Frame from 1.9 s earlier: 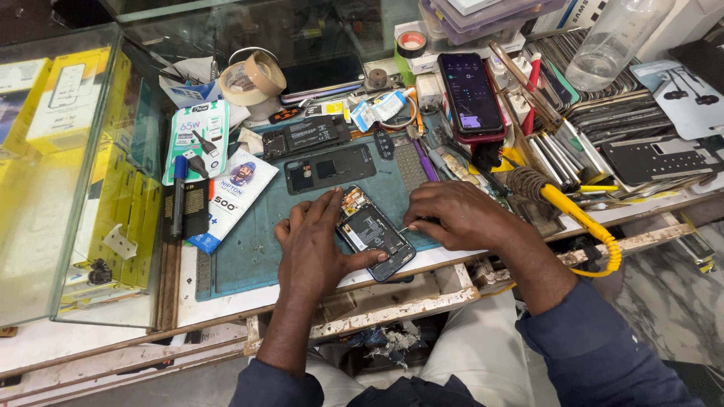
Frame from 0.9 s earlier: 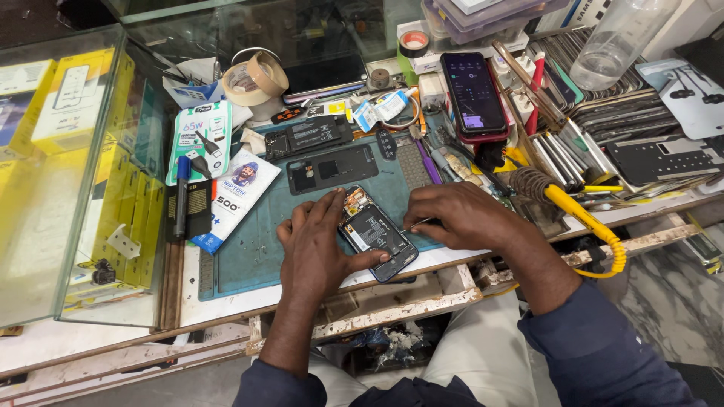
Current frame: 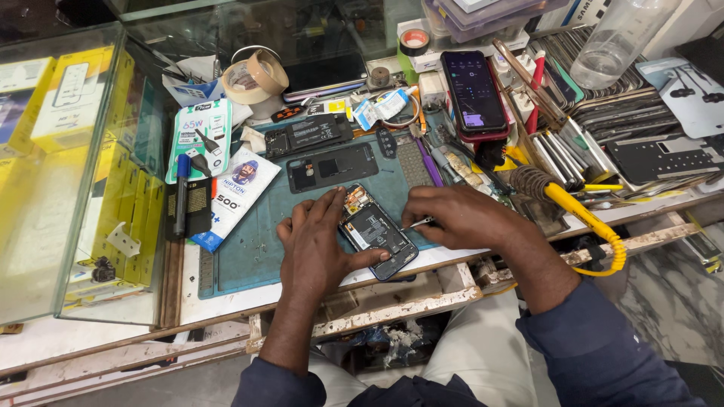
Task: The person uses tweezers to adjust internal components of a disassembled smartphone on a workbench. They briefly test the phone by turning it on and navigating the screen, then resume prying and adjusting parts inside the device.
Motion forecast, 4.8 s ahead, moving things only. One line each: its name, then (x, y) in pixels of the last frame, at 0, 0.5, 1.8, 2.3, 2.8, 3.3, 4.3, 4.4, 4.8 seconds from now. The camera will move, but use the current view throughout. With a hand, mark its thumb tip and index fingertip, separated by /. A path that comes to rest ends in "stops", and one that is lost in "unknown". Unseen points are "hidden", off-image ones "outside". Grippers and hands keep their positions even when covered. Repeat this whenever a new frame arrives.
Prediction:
right hand: (421, 237)/(411, 224) (417, 230)/(411, 224) (419, 226)/(413, 220) (423, 231)/(415, 219) (416, 222)/(412, 215) (420, 228)/(414, 217) (415, 220)/(407, 216) stops

